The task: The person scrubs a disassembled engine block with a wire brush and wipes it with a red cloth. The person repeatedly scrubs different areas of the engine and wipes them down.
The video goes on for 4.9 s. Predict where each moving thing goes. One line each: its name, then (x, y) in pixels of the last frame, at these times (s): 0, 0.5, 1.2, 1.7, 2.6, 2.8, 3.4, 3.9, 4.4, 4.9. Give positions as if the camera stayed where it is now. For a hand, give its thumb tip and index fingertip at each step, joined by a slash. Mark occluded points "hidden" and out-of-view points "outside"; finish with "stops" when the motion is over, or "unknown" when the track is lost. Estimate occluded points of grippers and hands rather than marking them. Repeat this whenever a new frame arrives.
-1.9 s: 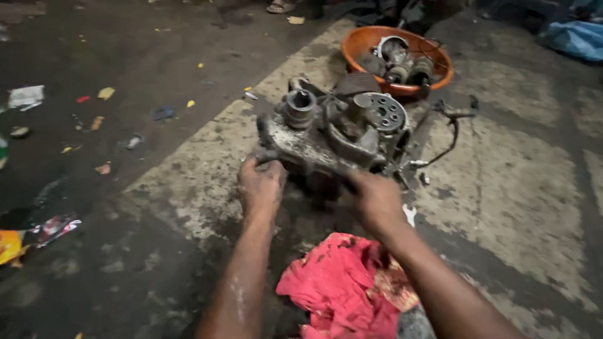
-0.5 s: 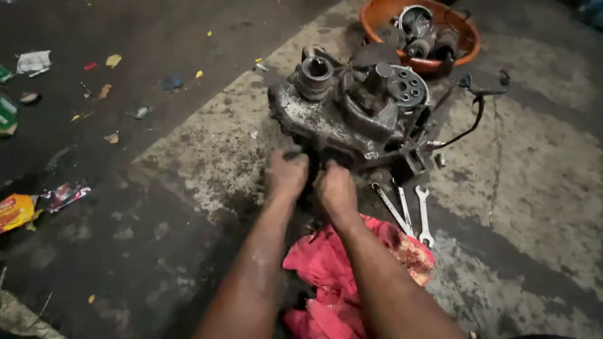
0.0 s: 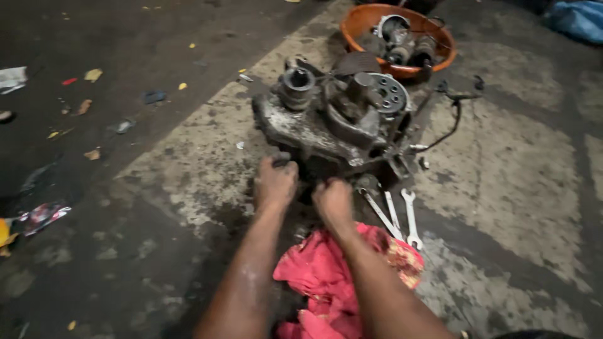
small dark scrubbing brush: (320, 186) (309, 193) (293, 169) (300, 180) (313, 185) (301, 176) (315, 189) (265, 78) (269, 84) (257, 97)
left hand: (292, 164)/(283, 158) (295, 167)/(281, 159) (297, 178)/(296, 178) (317, 189)/(316, 188) (315, 191)/(316, 189) (314, 185)/(311, 180) (319, 187)/(311, 180) (294, 153)/(282, 146) (283, 153)/(266, 133) (270, 143)/(268, 140)
right hand: (323, 184)/(325, 189) (312, 182)/(307, 189) (323, 267)/(318, 255) (322, 265)/(319, 250) (319, 262)/(318, 246) (316, 262)/(317, 247) (330, 205)/(325, 188) (270, 94)/(263, 86) (291, 93)/(280, 86) (267, 97)/(274, 95)

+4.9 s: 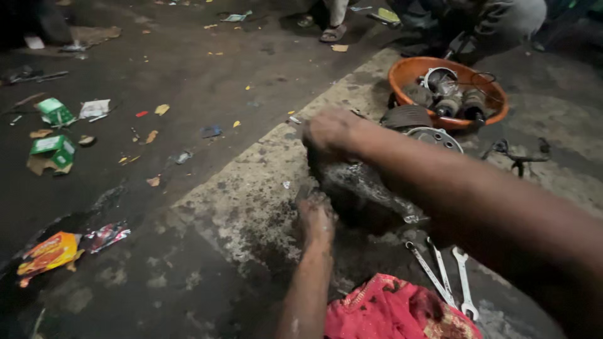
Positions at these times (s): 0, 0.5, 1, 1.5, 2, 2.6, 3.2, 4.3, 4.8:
small dark scrubbing brush: (311, 143) (319, 158) (311, 154) (314, 118) (323, 118) (330, 124) (320, 132) (313, 151) (390, 191)
left hand: (319, 189)/(316, 185) (316, 189)/(312, 179) (317, 189)/(310, 180) (322, 189)/(318, 176) (328, 196)/(321, 183) (333, 195)/(325, 184) (331, 197)/(324, 183) (297, 184)/(281, 174) (302, 188)/(294, 175)
right hand: (321, 144)/(328, 142) (317, 164)/(319, 150) (315, 154)/(314, 149) (320, 127)/(320, 116) (329, 121)/(330, 116) (336, 124)/(336, 121) (325, 130)/(328, 129) (322, 153)/(328, 154) (391, 212)/(384, 175)

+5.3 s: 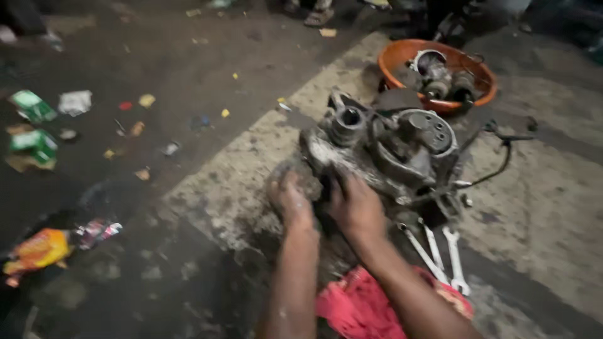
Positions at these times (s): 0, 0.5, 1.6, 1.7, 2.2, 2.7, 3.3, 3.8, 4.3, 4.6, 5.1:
small dark scrubbing brush: (332, 177) (330, 184) (360, 200) (352, 192) (373, 194) (350, 205) (336, 194) (315, 188) (310, 187) (316, 176) (328, 184)
left hand: (289, 172)/(286, 170) (294, 171)/(300, 164) (302, 172)/(302, 163) (301, 173)/(301, 166) (302, 172)/(300, 171) (351, 210)/(356, 208) (338, 190)/(332, 187) (316, 194)/(309, 192) (313, 184)/(309, 183) (324, 180)/(320, 177) (337, 173)/(339, 174)
right hand: (337, 196)/(334, 190) (328, 190)/(331, 184) (362, 198)/(363, 192) (358, 198)/(358, 187) (368, 209)/(370, 199) (364, 209)/(369, 197) (358, 294)/(359, 280) stops

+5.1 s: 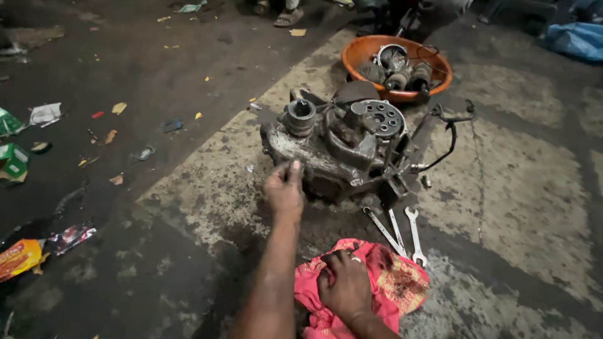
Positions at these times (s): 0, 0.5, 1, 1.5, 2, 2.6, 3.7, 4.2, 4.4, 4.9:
red cloth: (367, 285) (364, 295) (404, 245) (325, 206) (353, 171) (355, 208) (369, 191) (363, 222) (311, 162) (379, 214)
small dark scrubbing brush: (290, 170) (291, 178) (265, 156) (234, 154) (227, 152) (239, 155) (257, 158) (244, 152) (232, 162) (222, 158)
left hand: (297, 159)/(300, 161) (300, 176)/(300, 168) (272, 154)/(268, 146) (244, 153)/(241, 149) (236, 150)/(232, 145) (248, 151)/(243, 150) (268, 156)/(262, 149) (254, 155)/(251, 153) (237, 156)/(235, 156) (228, 157)/(224, 154)
right hand: (324, 272)/(326, 258) (395, 285)/(390, 276) (442, 224)/(434, 220) (346, 201)/(345, 195) (307, 162)/(300, 153) (343, 181)/(334, 152) (365, 205)/(360, 175) (383, 196)/(384, 174) (268, 152)/(256, 116) (422, 178)/(428, 178)

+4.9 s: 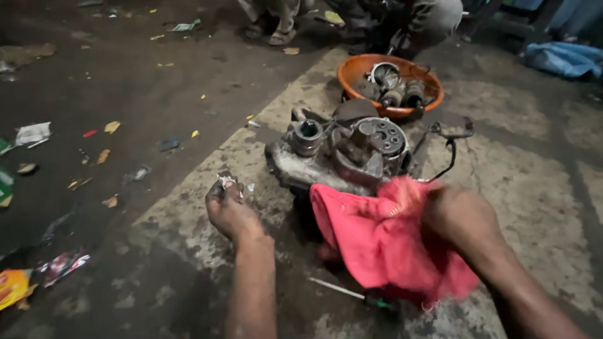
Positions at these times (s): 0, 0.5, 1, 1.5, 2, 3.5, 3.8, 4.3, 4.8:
red cloth: (391, 240) (337, 211) (370, 204) (418, 265) (351, 223) (470, 304) stops
small dark scrubbing brush: (225, 184) (215, 184) (241, 186) (245, 188) (237, 182) (419, 195) (392, 176) (395, 176) (383, 169)
left hand: (231, 183)/(227, 180) (220, 182)/(216, 178) (243, 183)/(241, 184) (247, 186)/(245, 185) (242, 183)/(239, 182) (320, 193)/(316, 188) (315, 200)/(310, 192) (315, 206)/(309, 200) (319, 204)/(309, 195)
right hand: (431, 200)/(436, 200) (321, 203)/(315, 183) (319, 213)/(307, 167) (422, 247)/(415, 221) (369, 229)/(358, 212) (412, 196)/(416, 191) (387, 186)/(392, 181) (393, 179)/(398, 177) (385, 181)/(383, 169)

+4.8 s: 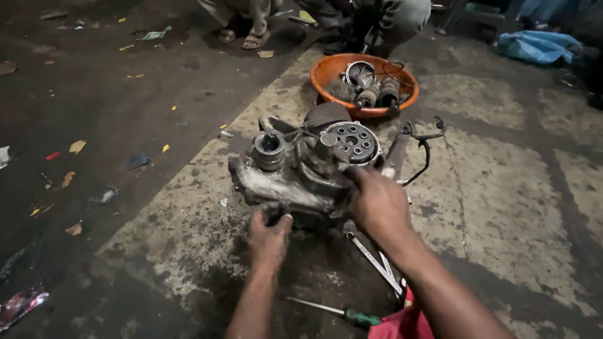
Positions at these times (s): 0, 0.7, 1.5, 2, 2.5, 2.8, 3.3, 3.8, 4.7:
small dark scrubbing brush: (351, 174) (371, 166) (353, 168) (356, 156) (352, 162) (349, 172) (352, 138) (327, 148) (306, 133)
left hand: (290, 214)/(280, 204) (291, 213)/(278, 202) (290, 214)/(276, 204) (291, 213)/(276, 201) (292, 211)/(277, 200) (291, 214)/(276, 202) (294, 213)/(276, 198) (294, 214)/(274, 197) (295, 213)/(268, 198)
right hand: (352, 186)/(351, 174) (366, 166)/(371, 159) (350, 168)/(358, 164) (360, 159)/(360, 156) (348, 172)/(357, 165) (345, 179)/(355, 175) (362, 159)/(347, 131) (337, 166)/(328, 152) (311, 133)/(317, 137)

